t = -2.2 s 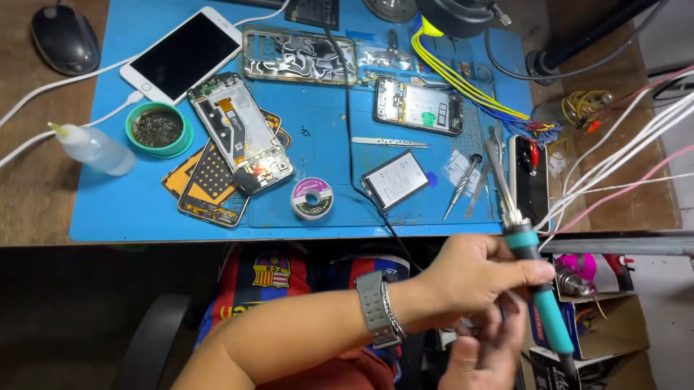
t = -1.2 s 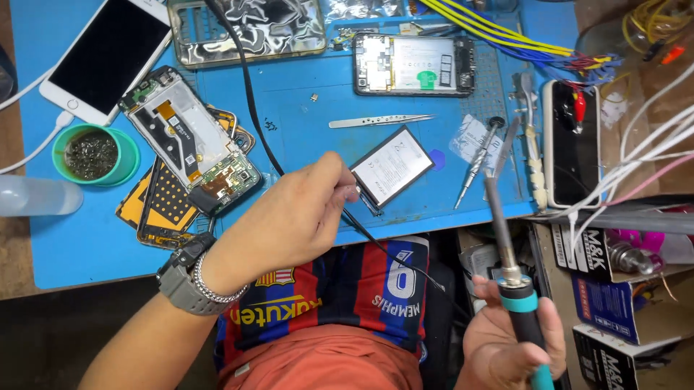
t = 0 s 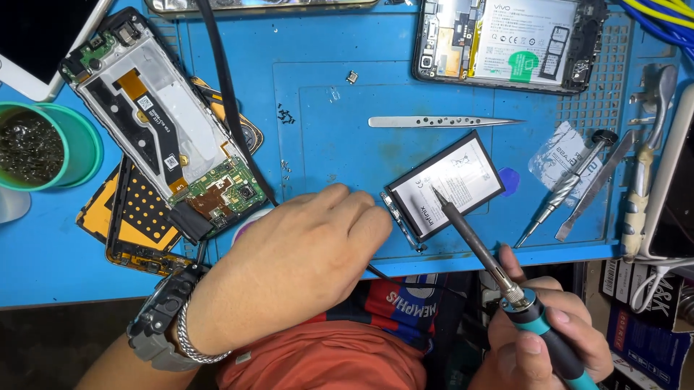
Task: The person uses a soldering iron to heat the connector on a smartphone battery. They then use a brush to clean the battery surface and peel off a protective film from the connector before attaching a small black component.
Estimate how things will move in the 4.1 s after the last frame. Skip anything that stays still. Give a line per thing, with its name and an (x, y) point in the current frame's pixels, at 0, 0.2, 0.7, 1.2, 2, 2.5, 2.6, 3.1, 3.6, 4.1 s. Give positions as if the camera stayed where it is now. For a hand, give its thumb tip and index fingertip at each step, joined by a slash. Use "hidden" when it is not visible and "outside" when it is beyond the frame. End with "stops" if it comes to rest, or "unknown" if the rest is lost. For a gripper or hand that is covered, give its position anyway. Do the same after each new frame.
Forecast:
teal and black soldering iron: (525, 308) (523, 306) (515, 313) (507, 327) stops
left hand: (350, 242)/(358, 241) (353, 242)/(359, 244) (375, 234)/(357, 237) (371, 231)/(367, 246) (381, 239)/(367, 260) stops
right hand: (531, 333)/(557, 320) (528, 333)/(554, 318) (524, 339)/(539, 322) (513, 350)/(525, 336) (506, 345)/(522, 334) (504, 340)/(523, 336) (508, 344)/(522, 337) (506, 343)/(521, 337) (525, 346)/(523, 331) (505, 342)/(522, 331)

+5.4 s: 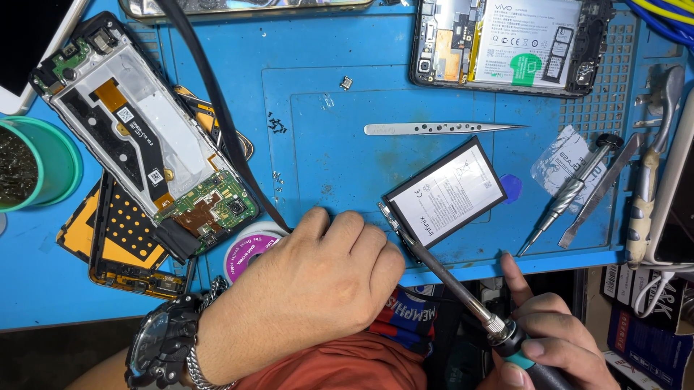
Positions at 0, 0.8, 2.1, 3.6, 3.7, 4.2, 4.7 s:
teal and black soldering iron: (504, 336) (502, 334) outside outside outside (523, 366) (519, 353)
white-labelled Infinix phone battery: (446, 193) (446, 193) (466, 217) (420, 177) (421, 200) (423, 196) (424, 194)
left hand: (384, 256)/(365, 274) (383, 255)/(367, 274) (416, 323)/(424, 323) (418, 235)/(436, 236) (384, 262)/(404, 265) (386, 279)/(385, 274) (401, 275)/(390, 271)
right hand: (511, 360)/(524, 347) (506, 355)/(520, 348) outside outside outside outside/(538, 380) (535, 377)/(534, 366)

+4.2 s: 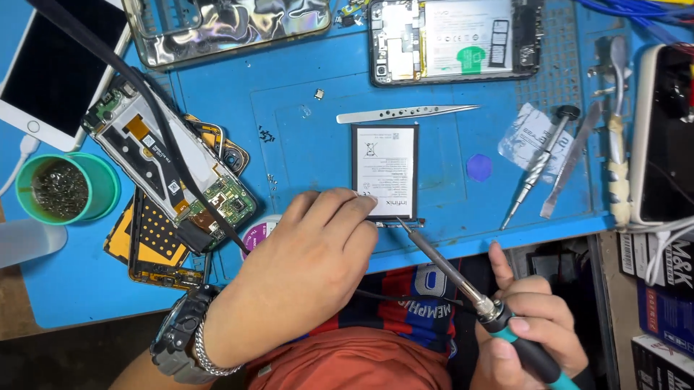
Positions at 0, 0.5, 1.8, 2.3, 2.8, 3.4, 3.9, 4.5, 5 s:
left hand: (360, 246)/(360, 243) (369, 240)/(365, 241) stops
right hand: (503, 344)/(511, 329) (508, 326)/(511, 319) (501, 326)/(506, 319) stops

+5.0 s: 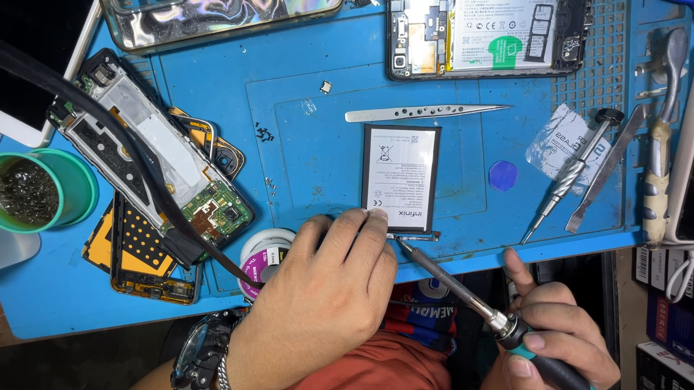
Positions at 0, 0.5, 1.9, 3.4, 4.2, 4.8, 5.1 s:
left hand: (382, 257)/(379, 252) (383, 253)/(380, 250) (384, 257)/(384, 246) (385, 257)/(383, 246) stops

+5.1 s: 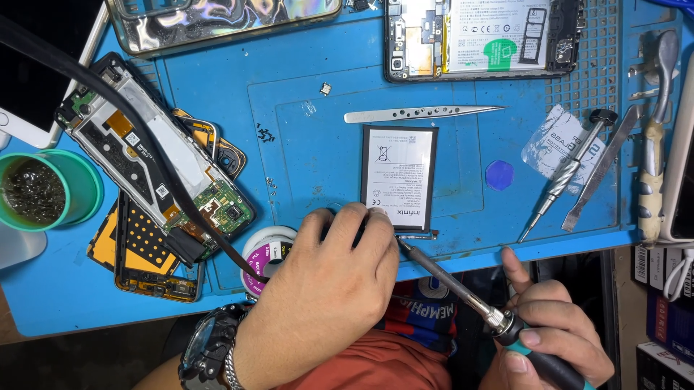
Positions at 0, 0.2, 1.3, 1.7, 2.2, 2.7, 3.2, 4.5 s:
teal and black soldering iron: (507, 328) (508, 328) (509, 328) (509, 327) (510, 328) (510, 329) (511, 330) (522, 331)
left hand: (379, 249)/(380, 238) (382, 251)/(380, 241) (379, 248)/(380, 242) (379, 248)/(380, 240) (374, 246)/(378, 238) (375, 246)/(378, 242) (378, 245)/(377, 246) (372, 248)/(370, 251)
right hand: (513, 346)/(520, 340) (514, 345)/(521, 341) (514, 346)/(521, 339) (514, 348)/(523, 339) (516, 348)/(524, 338) (517, 347)/(523, 339) (517, 347)/(523, 340) (533, 352)/(541, 345)

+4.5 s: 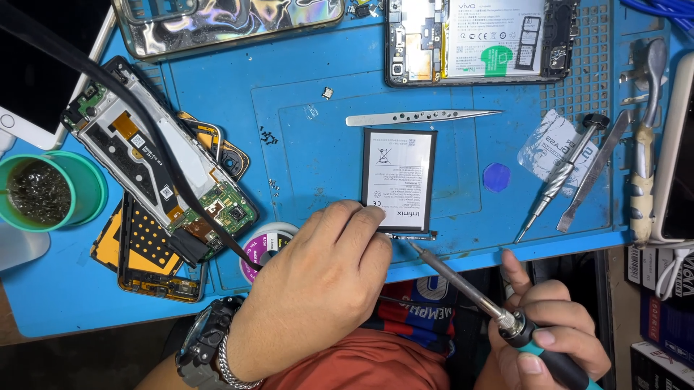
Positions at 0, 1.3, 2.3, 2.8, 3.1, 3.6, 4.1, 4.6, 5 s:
teal and black soldering iron: (518, 329) outside hidden hidden hidden hidden hidden hidden hidden
solder wire spool with purple label: (269, 251) (268, 285) (294, 263) (253, 310) (219, 349) outside outside outside outside
left hand: (373, 249)/(371, 251) (288, 337)/(255, 320) (303, 299)/(286, 289) unknown
right hand: (530, 349)/(537, 343) outside unknown

